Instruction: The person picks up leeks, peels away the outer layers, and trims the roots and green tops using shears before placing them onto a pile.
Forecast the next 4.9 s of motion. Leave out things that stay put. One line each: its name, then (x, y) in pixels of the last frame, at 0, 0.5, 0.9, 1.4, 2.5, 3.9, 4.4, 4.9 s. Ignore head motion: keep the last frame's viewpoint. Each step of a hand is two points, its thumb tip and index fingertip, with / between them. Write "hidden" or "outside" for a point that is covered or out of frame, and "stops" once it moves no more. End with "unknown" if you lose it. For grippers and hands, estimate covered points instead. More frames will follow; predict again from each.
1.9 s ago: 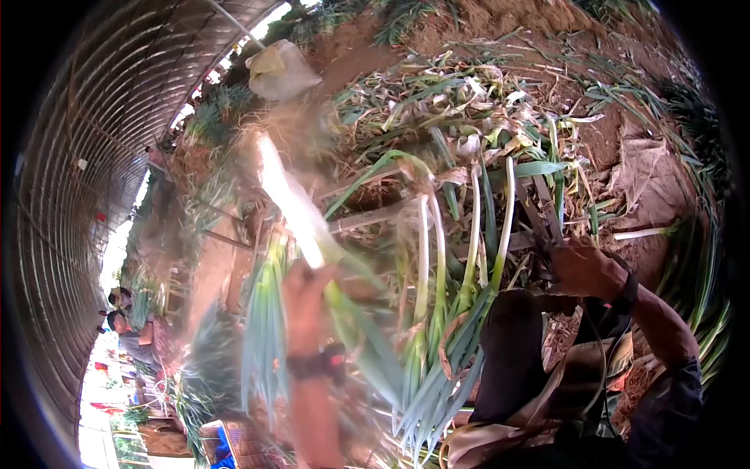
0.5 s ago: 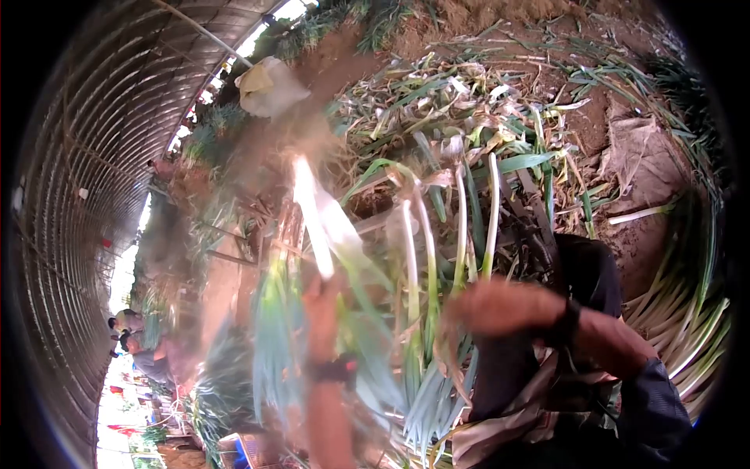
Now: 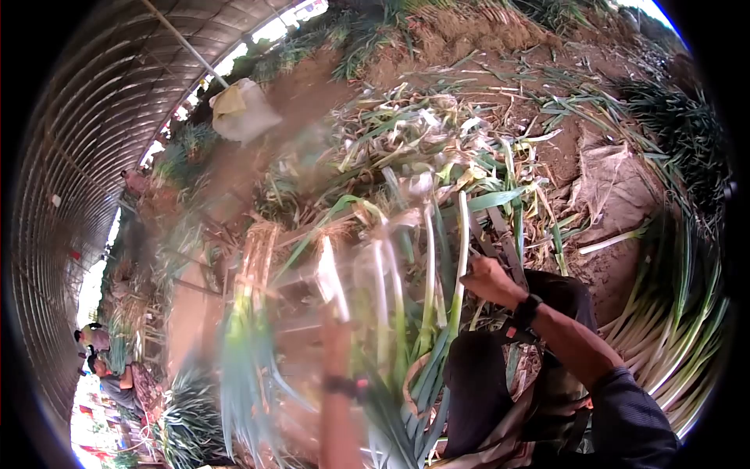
bunch of peeled white leeks: (348, 326) (381, 325) (385, 330) (376, 320) (415, 319) (394, 327) (407, 358) (357, 388)
left hand: (348, 320)/(330, 299) (397, 325)/(378, 311) (402, 326)/(377, 318) (397, 318)/(376, 312) (410, 339)/(409, 330) (406, 326)/(396, 321) (425, 362)/(404, 345) (372, 390)/(357, 365)
right hand: (462, 279)/(467, 276) (452, 282)/(465, 277) (436, 272)/(436, 274) (422, 271)/(419, 275) (408, 290)/(399, 284) (410, 314)/(409, 279) (443, 172)/(443, 173) (488, 211)/(470, 210)

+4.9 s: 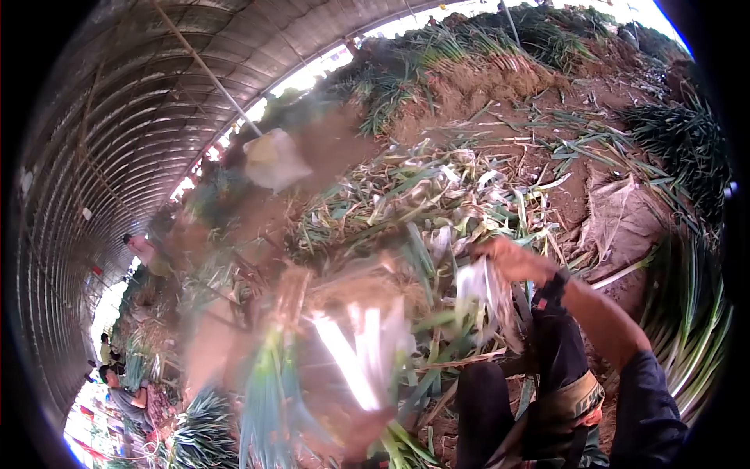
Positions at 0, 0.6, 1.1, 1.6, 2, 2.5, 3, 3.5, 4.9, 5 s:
bunch of peeled white leeks: (377, 410) (382, 424) (340, 432) (387, 416) (418, 403) (428, 398) (405, 416) (422, 410) (210, 426) (186, 422)
left hand: (390, 412)/(379, 391) (403, 416)/(388, 390) (393, 421)/(385, 405) (397, 414)/(390, 409) (427, 410)/(419, 408) (437, 411)/(429, 403) (416, 418)/(406, 409) (433, 414)/(420, 405) (208, 420)/(200, 391) (182, 417)/(173, 387)
right hand: (487, 257)/(473, 257) (432, 272)/(431, 268) (464, 332)/(459, 335) (372, 319)/(352, 312) (412, 340)/(407, 335) (414, 315)/(407, 311) (416, 271)/(404, 252) (419, 303)/(409, 296) (410, 403)/(403, 398) (418, 383)/(419, 378)

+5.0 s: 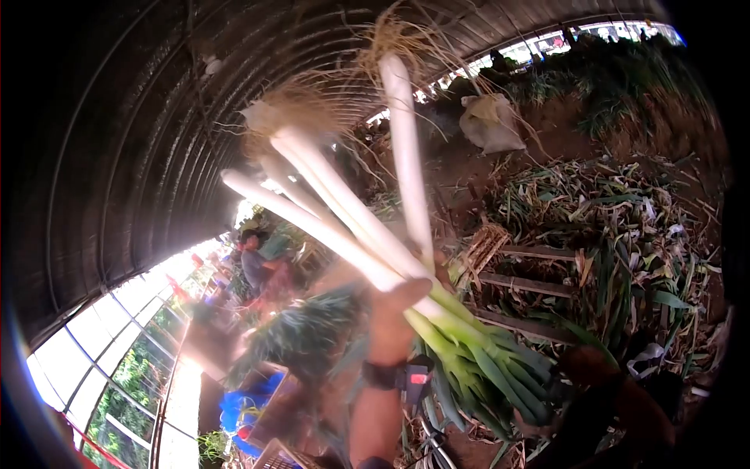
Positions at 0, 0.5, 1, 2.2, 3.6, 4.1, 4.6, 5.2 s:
bunch of peeled white leeks: (420, 293) (355, 248) (361, 259) (356, 285) (621, 399) (641, 409) hidden hidden
left hand: (426, 286)/(424, 257) (350, 221)/(341, 209) (381, 228)/(374, 226) (378, 253)/(362, 233) (616, 422)/(639, 385) (618, 412)/(634, 387) unknown
right hand: (565, 372)/(567, 368) (623, 313)/(627, 313) (589, 333)/(589, 310) (637, 362)/(641, 349) (658, 406)/(660, 387) (642, 413)/(647, 402) unknown

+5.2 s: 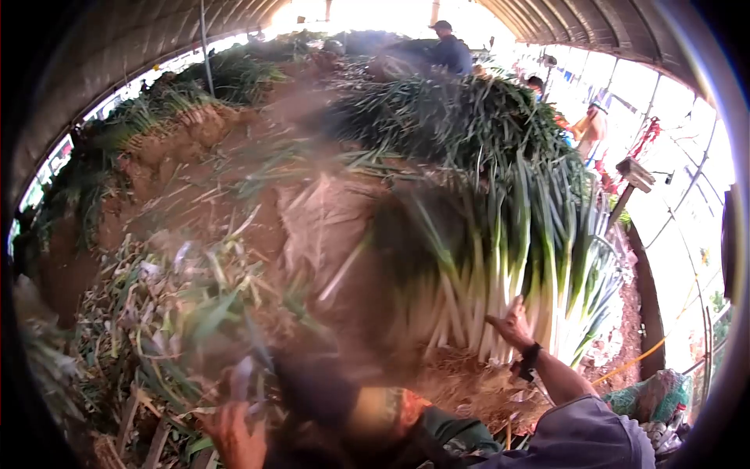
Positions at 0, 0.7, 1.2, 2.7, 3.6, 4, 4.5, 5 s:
bunch of peeled white leeks: (512, 264) (425, 311) stops
dark metal trimming tool: hidden hidden hidden (253, 372) (215, 398) (138, 395) (190, 372) (204, 435)
left hand: (256, 420)/(244, 405) outside/(228, 468) outside outside (256, 452)/(227, 439) (137, 410)/(128, 405) (182, 458)/(170, 451) (233, 446)/(225, 430)
right hand: (487, 319)/(523, 298) (473, 310)/(478, 284) (261, 413)/(234, 385) (264, 396)/(249, 379) (226, 420)/(212, 418) (148, 402)/(148, 399) (196, 389)/(189, 374) (231, 447)/(188, 416)

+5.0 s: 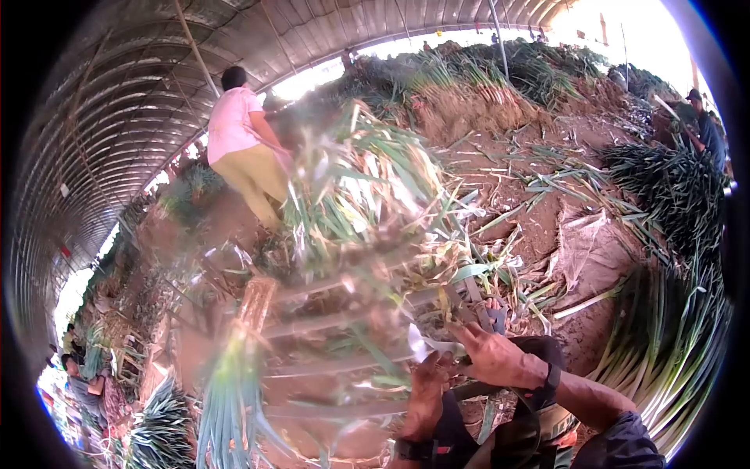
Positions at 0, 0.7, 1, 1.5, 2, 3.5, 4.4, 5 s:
bunch of unpeeled brown-stemmed leeks: (237, 355) (237, 355) (237, 355) (237, 355) (237, 355) (262, 368) (275, 372) (271, 367)
dark metal trimming tool: (451, 346) (462, 362) (475, 366) (457, 339) (446, 339) (401, 347) stops
left hand: (447, 369)/(447, 355) (454, 371)/(457, 368) (469, 371)/(467, 370) (368, 334)/(385, 337) (276, 399)/(244, 390) (249, 383)/(236, 380) (244, 363)/(235, 361) (254, 372)/(246, 366)
right hand: (460, 369)/(452, 324) (468, 400)/(467, 347) (482, 401)/(477, 356) (469, 373)/(466, 331) (455, 365)/(453, 338) (410, 369)/(411, 345) (398, 362)/(407, 347) (405, 362)/(411, 347)

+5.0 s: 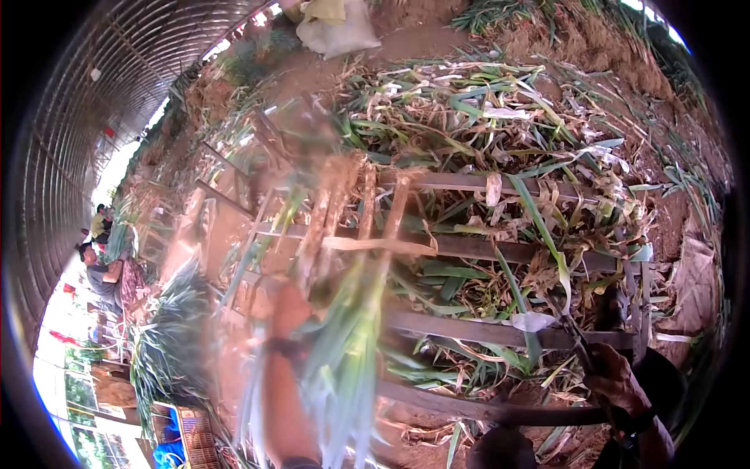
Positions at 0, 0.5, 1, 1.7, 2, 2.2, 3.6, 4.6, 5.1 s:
bunch of unpeeled brown-stemmed leeks: (332, 284) (338, 285) (347, 280) (397, 310) (484, 349) (513, 354) (519, 367) (512, 362) (516, 370)
dark metal trimming tool: (582, 349) (580, 348) (577, 341) (591, 356) (636, 373) (662, 384) (649, 383) (653, 386) (657, 401)
left hand: (311, 306)/(299, 292) (296, 277)/(275, 273) (309, 263)/(297, 264) (374, 315)/(353, 303) (459, 351)/(444, 338) (487, 361)/(477, 354) (483, 379)/(465, 341) (509, 366)/(508, 320) (559, 390)/(555, 367)
right hand: (587, 384)/(590, 353) (586, 382)/(588, 354) (585, 373)/(584, 346) (597, 388)/(595, 359) (638, 408)/(635, 371) (660, 412)/(657, 376) (646, 419)/(648, 381) (647, 422)/(652, 382) (650, 434)/(653, 402)

